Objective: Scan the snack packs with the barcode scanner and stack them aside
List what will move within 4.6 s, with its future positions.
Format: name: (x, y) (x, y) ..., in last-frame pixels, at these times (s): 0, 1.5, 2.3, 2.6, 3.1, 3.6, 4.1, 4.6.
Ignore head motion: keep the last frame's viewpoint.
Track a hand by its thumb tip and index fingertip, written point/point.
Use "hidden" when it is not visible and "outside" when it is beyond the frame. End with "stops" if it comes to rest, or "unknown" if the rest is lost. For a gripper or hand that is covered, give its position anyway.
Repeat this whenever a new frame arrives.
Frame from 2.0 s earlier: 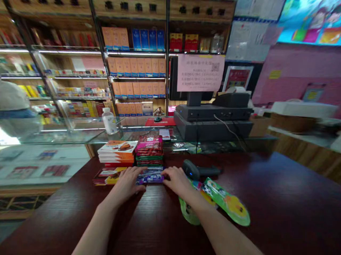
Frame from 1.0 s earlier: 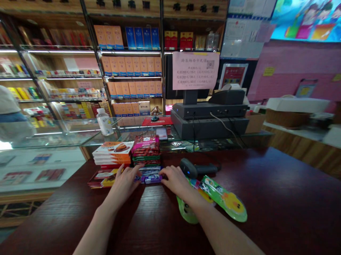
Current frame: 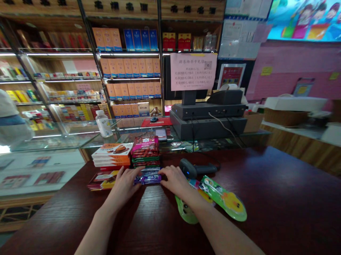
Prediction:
purple candy pack: (149, 180) (147, 191) stops
green snack pack with panda-face cup: (185, 210) (185, 210) (179, 192) (170, 186) (154, 171) (154, 166) (158, 164) (161, 170)
left hand: (136, 183)/(144, 169) (178, 182)/(178, 176) (171, 179)/(169, 165) (163, 178)/(161, 170) (146, 170)/(140, 168) (143, 167)/(139, 166) (146, 169)/(136, 156) (150, 178)/(146, 157)
right hand: (162, 181)/(158, 175) (196, 171)/(190, 171) (190, 175)/(183, 174) (185, 173)/(179, 173) (174, 172)/(167, 161) (166, 177)/(167, 153) (169, 176)/(170, 157) (172, 179)/(171, 159)

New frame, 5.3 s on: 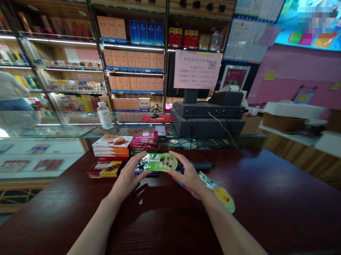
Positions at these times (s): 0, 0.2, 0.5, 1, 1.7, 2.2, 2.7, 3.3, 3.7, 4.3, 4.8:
green snack pack with panda-face cup: (159, 162) (157, 162) (156, 161) (159, 158) (160, 162) (161, 162) (157, 160) (159, 160) (160, 160) (161, 152) (163, 150)
black barcode scanner: (198, 166) (198, 166) (198, 166) (198, 166) (198, 166) (198, 166) (198, 166) (192, 165) (193, 165) (204, 153) (199, 161)
left hand: (149, 171)/(147, 155) (144, 166)/(144, 157) (143, 163)/(142, 159) (145, 163)/(136, 145) (150, 170)/(148, 150) (152, 172)/(148, 152) (149, 168)/(144, 154) (151, 168)/(146, 156) (152, 168)/(148, 156) (153, 160)/(149, 147) (155, 157)/(152, 144)
right hand: (169, 170)/(169, 153) (170, 166)/(167, 156) (171, 165)/(166, 156) (173, 161)/(169, 161) (174, 161)/(174, 167) (175, 159)/(172, 161) (192, 154)/(188, 151) (203, 172)/(191, 159) (203, 171)/(190, 157) (202, 160)/(196, 145) (192, 168)/(186, 150)

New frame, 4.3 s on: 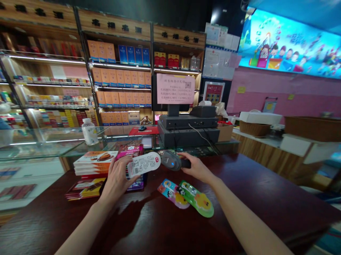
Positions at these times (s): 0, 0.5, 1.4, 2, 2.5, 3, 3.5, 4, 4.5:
green snack pack with panda-face cup: (144, 164) (143, 164) (150, 159) (149, 161) (148, 164) (140, 170) (125, 178) (112, 186) (102, 190)
black barcode scanner: (175, 161) (166, 168) (166, 171) (172, 168) (178, 172) (178, 174) (181, 174) stops
left hand: (136, 173)/(132, 161) (138, 170)/(135, 157) (142, 168)/(141, 155) (140, 169)/(139, 157) (137, 174)/(134, 162) (133, 179)/(131, 167) (126, 185)/(123, 172) (117, 192)/(115, 178) (109, 197)/(111, 178)
right hand: (183, 169)/(177, 155) (172, 177)/(166, 160) (173, 182)/(165, 161) (180, 176)/(172, 159) (185, 178)/(177, 165) (188, 178)/(178, 165) (162, 168)/(158, 162) (145, 177)/(143, 174) (139, 179)/(137, 179)

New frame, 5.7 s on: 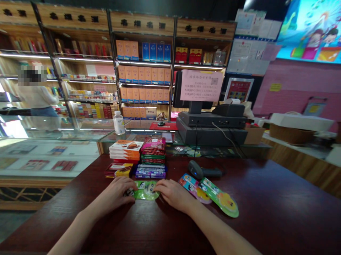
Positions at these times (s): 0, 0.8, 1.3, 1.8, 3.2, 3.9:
green snack pack with panda-face cup: (144, 191) (149, 186) (156, 184) stops
green snack pack with yellow cup: (220, 197) (220, 197) (220, 197) (220, 197) (221, 194) (203, 180)
left hand: (133, 199)/(137, 192) (138, 186)/(140, 184) (166, 177)/(168, 175) (193, 179)/(192, 178) (208, 180)/(205, 175) (193, 172)/(186, 164)
right hand: (161, 193)/(153, 191) (169, 183)/(162, 180) (194, 173)/(187, 171) (213, 174)/(205, 171) (216, 172)/(209, 170) (211, 173)/(207, 170)

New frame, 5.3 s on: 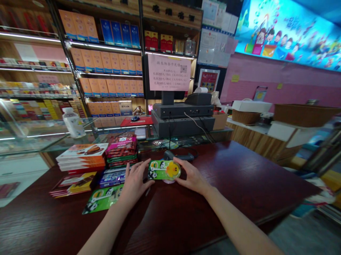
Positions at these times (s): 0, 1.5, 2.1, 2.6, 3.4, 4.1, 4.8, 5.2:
left hand: (150, 180)/(150, 161) (149, 177)/(151, 167) (148, 176)/(151, 164) (150, 177)/(151, 165) (151, 178)/(152, 168) (146, 171)/(146, 162) (150, 177)/(154, 159) (150, 177)/(151, 159)
right hand: (177, 178)/(174, 159) (175, 174)/(173, 158) (175, 173)/(173, 157) (176, 172)/(175, 156) (178, 172)/(176, 162) (178, 167)/(174, 161) (178, 165)/(175, 166) (181, 162)/(176, 162)

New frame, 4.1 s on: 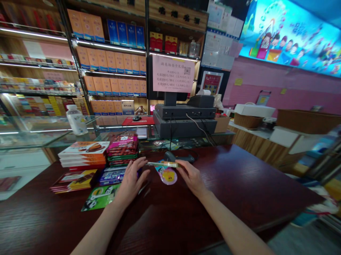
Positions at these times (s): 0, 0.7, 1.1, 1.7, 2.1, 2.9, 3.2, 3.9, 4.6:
green snack pack with yellow cup: (162, 164) (164, 170) (162, 170) (152, 163) (149, 161) (145, 160) stops
black barcode scanner: (177, 157) (177, 157) (177, 157) (177, 161) (175, 160) (178, 160) (171, 162) (162, 172) (165, 173)
left hand: (146, 171)/(147, 161) (150, 177)/(155, 159) (150, 177)/(152, 159) (142, 172)/(142, 157) (139, 171)/(138, 156) (136, 170)/(135, 155) stops
right hand: (179, 169)/(175, 162) (178, 167)/(175, 167) (182, 164)/(176, 163) (186, 165)/(181, 155) (185, 165)/(178, 154) (186, 164)/(181, 157) (179, 166)/(175, 158) (172, 176)/(163, 167) (174, 176)/(167, 168)

